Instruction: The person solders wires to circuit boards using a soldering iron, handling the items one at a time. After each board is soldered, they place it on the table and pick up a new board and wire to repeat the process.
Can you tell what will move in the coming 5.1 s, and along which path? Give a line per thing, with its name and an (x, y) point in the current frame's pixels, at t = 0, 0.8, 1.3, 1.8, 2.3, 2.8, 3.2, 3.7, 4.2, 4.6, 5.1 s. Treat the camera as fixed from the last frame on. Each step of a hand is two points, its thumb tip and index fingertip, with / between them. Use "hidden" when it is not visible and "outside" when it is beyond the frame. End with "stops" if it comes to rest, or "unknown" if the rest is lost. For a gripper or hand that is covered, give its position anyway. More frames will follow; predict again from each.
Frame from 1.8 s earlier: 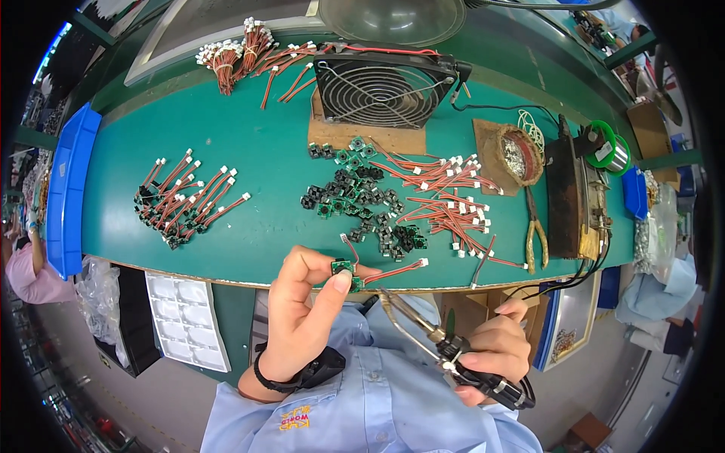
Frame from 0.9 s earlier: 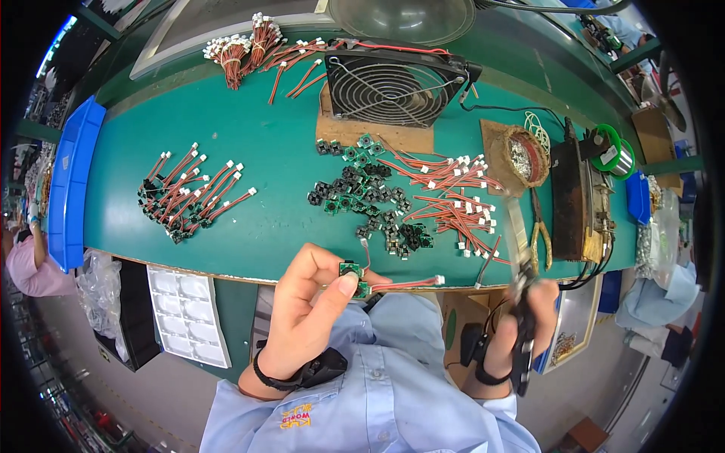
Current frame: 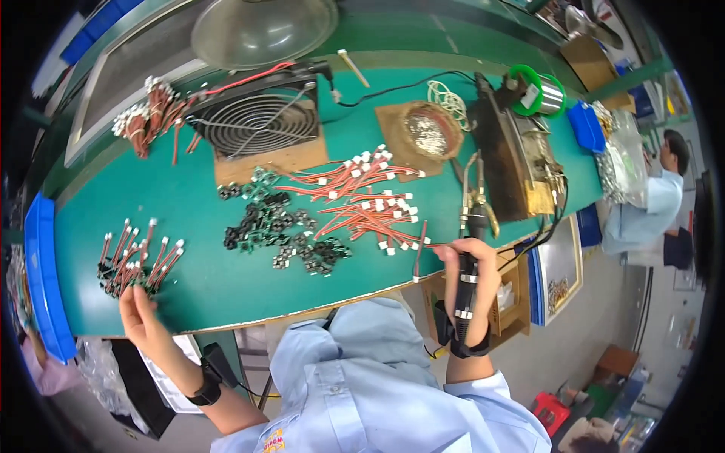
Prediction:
black soldering iron with feed tube: (473, 240) (472, 221) (375, 280) (417, 249) (392, 241) (412, 256) (417, 246) (410, 284) (342, 264) (334, 266) (335, 266)
small green circuit board: hidden hidden hidden (287, 255) (283, 276) (296, 286) (309, 296) (328, 309) (306, 326) stops
red wire with white connector: (420, 249) (424, 224) (348, 317) (374, 294) (351, 295) hidden hidden hidden (311, 333) stops
left hand: (136, 292)/(133, 285) (258, 309)/(247, 290) (341, 321)/(337, 317) (284, 266)/(277, 256) (282, 291)/(275, 284) (311, 284)/(300, 267) (325, 306)/(323, 283) (324, 314)/(328, 290) (292, 319)/(310, 307) (290, 322)/(303, 302) (288, 323)/(307, 312)
right hand: (444, 251)/(458, 243) (429, 238)/(453, 227) (372, 320)/(363, 318) (382, 296)/(402, 279) (363, 297)/(386, 267) (384, 285)/(400, 254) (386, 276)/(410, 240) (375, 300)/(406, 256) (326, 332)/(344, 293) (321, 333)/(332, 302) unknown

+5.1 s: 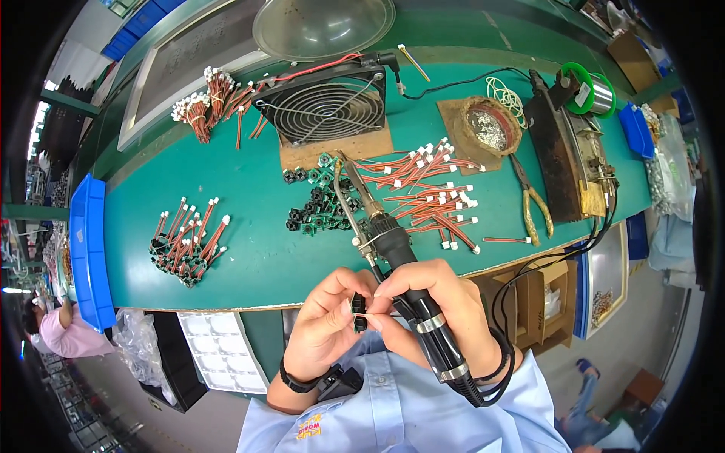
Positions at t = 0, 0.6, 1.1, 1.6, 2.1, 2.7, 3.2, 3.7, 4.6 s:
black soldering iron with feed tube: (397, 249) (399, 249) (398, 248) (403, 248) (494, 232) (426, 334) stops
small green circuit board: (359, 313) (361, 313) (362, 313) (367, 318) (363, 301) (340, 274) stops
red wire with white connector: (366, 313) (368, 312) (371, 314) (382, 312) (403, 273) (370, 243) stops

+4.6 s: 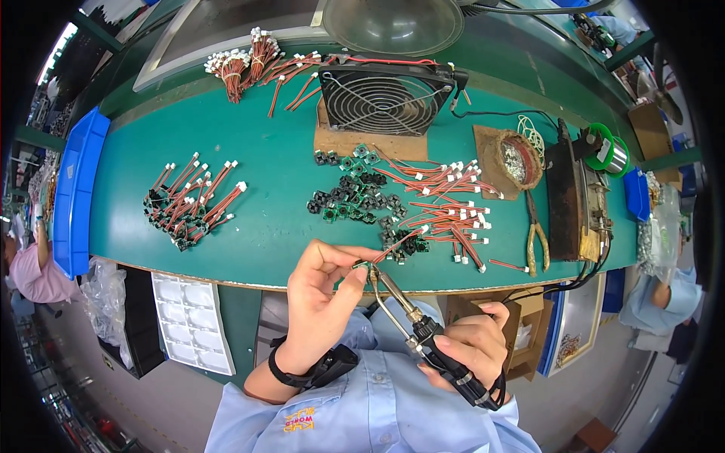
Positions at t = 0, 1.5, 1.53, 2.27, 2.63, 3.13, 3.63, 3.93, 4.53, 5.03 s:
black soldering iron with feed tube: (431, 337) (517, 306) (518, 301) (525, 281) (519, 279) (532, 239) (485, 226) (490, 219) (482, 244) (440, 266)
small green circuit board: (362, 267) (356, 273) (353, 271) (274, 258) (248, 231) (248, 251) (291, 269) (306, 271) (366, 291) hidden
red wire with white connector: (398, 242) (389, 246) (385, 244) (307, 233) (271, 201) (278, 217) (320, 235) (341, 237) (397, 271) hidden
red wire with white connector: hidden hidden hidden hidden hidden hidden hidden hidden (436, 282) (403, 303)
left hand: (363, 269)/(353, 265) (344, 267)/(337, 265) (340, 267)/(334, 265) (271, 257)/(263, 255) (246, 230)/(236, 228) (233, 250)/(228, 248) (275, 263)/(270, 262) (295, 265)/(288, 263) (352, 283)/(350, 267) (379, 313)/(387, 303)
right hand: (422, 362)/(436, 340) (476, 340)/(507, 312) (484, 332)/(516, 305) (496, 297)/(522, 282) (489, 295)/(517, 278) (518, 233)/(534, 216) (464, 243)/(477, 230) (467, 238)/(478, 222) (432, 283)/(475, 245) (413, 313)/(428, 286)

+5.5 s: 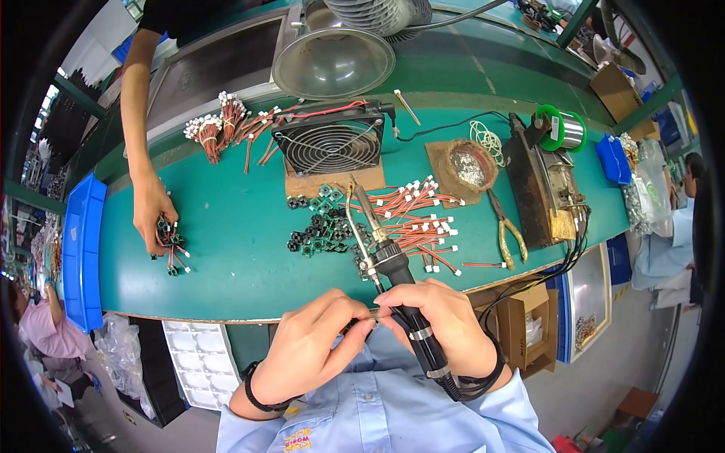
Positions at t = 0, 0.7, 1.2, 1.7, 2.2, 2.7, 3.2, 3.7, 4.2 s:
black soldering iron with feed tube: (397, 274) (398, 277) (423, 269) (402, 267) (392, 264) (379, 269) stops
red wire with white connector: hidden hidden (365, 300) (370, 299) (367, 299) (400, 273) (401, 273) (398, 272) (396, 270)
red wire with white connector: (375, 316) (375, 308) (391, 319) (369, 322) (360, 321) (351, 328) stops
left hand: (359, 323)/(360, 318) (359, 322)/(365, 311) (344, 319)/(346, 302) (341, 320)/(337, 299) (331, 304)/(345, 291) (331, 309)/(347, 296) stops
right hand: (392, 325)/(385, 294) (391, 315)/(390, 301) (391, 322)/(413, 296) (375, 323)/(395, 291) (373, 324)/(387, 288) (355, 328)/(373, 293) (359, 328)/(374, 295) (361, 327)/(371, 291) (360, 326)/(371, 288)

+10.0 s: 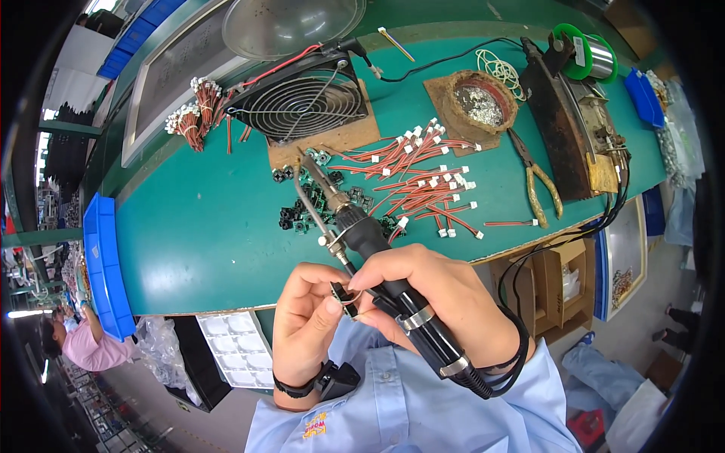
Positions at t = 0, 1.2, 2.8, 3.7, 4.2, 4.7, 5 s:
black soldering iron with feed tube: (370, 246) (413, 316) (419, 316) (424, 322) (428, 324) (463, 313) (524, 199)
small green circuit board: (343, 300) (302, 256) (317, 256) (307, 260) (312, 263) (301, 263) (299, 282)
red wire with white connector: (394, 234) (294, 227) (308, 228) (302, 229) (306, 230) (306, 236) (319, 252)
red wire with white connector: (356, 316) (339, 228) (350, 224) (347, 230) (352, 230) (352, 237) (364, 275)
left hand: (335, 303)/(337, 281) (301, 259)/(295, 254) (319, 262)/(310, 261) (304, 264)/(306, 262) (312, 269)/(307, 264) (296, 268)/(297, 265) (286, 276)/(298, 276)
right hand: (369, 317)/(362, 280) (411, 355)/(419, 316) (417, 356)/(427, 315) (420, 362)/(429, 323) (421, 363)/(433, 323) (453, 349)/(476, 304) (512, 211)/(539, 182)

